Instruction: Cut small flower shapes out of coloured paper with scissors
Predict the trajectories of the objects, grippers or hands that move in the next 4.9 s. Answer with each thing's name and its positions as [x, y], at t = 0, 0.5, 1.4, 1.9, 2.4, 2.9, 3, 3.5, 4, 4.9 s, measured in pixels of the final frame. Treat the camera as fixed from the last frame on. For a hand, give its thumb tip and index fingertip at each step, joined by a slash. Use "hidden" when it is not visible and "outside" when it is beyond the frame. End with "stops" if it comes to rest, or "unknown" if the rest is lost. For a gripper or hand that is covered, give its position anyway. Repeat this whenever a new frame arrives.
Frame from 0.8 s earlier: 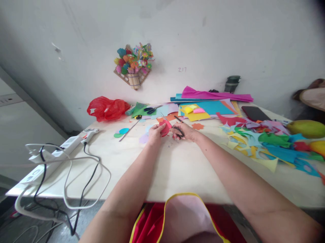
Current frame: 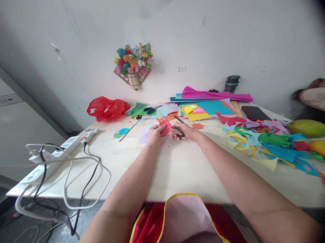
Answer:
red paper flower cutout: [165, 128] [164, 128] [164, 128] [163, 128] [164, 128] [171, 130] [172, 130] [168, 126] [163, 123] [162, 125]
dark-handled metal scissors: [173, 128] [173, 128] [173, 128] [173, 129] [177, 121] [179, 120] [179, 120] [178, 120] [173, 124] [172, 126]
left hand: [168, 123]/[161, 128] [167, 123]/[162, 126] [166, 123]/[162, 125] [165, 123]/[162, 125] [167, 124]/[164, 126] [175, 132]/[171, 126] [176, 132]/[171, 126] [171, 128]/[169, 127] [167, 123]/[164, 124] [164, 123]/[162, 122]
right hand: [168, 132]/[172, 132] [168, 132]/[172, 133] [167, 133]/[172, 133] [168, 133]/[172, 133] [171, 129]/[174, 127] [173, 126]/[176, 121] [173, 127]/[176, 121] [173, 128]/[175, 122] [170, 130]/[172, 127] [168, 129]/[172, 132]

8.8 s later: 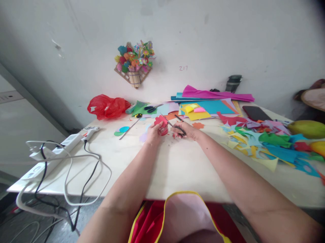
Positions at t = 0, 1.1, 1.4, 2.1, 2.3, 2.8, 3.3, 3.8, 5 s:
red paper flower cutout: [161, 122] [161, 122] [161, 122] [161, 122] [161, 122] [166, 125] [169, 129] [170, 130] [163, 125]
dark-handled metal scissors: [173, 126] [174, 127] [174, 127] [174, 125] [174, 125] [180, 119] [180, 120] [177, 121] [172, 127]
left hand: [164, 121]/[161, 121] [164, 121]/[162, 120] [163, 121]/[161, 120] [163, 121]/[162, 121] [163, 121]/[162, 122] [169, 126]/[167, 126] [162, 117]/[166, 125] [172, 129]/[168, 130] [164, 120]/[161, 123]
right hand: [168, 131]/[174, 132] [170, 132]/[173, 132] [170, 132]/[173, 131] [170, 131]/[173, 131] [170, 131]/[172, 129] [172, 124]/[176, 119] [174, 126]/[176, 120] [173, 128]/[174, 122] [167, 130]/[172, 133]

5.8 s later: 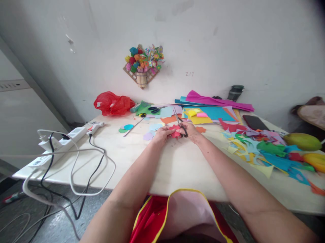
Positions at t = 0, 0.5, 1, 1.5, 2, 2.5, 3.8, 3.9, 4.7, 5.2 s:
red paper flower cutout: [175, 131] [173, 131] [171, 128] stops
dark-handled metal scissors: [180, 124] [180, 122] [177, 127] [177, 127] [175, 128] stops
left hand: [178, 129]/[174, 130] [177, 128]/[173, 129] [173, 124]/[171, 127] [171, 123]/[167, 126] stops
right hand: [174, 131]/[178, 128] [175, 131]/[177, 125] [174, 130]/[177, 133] stops

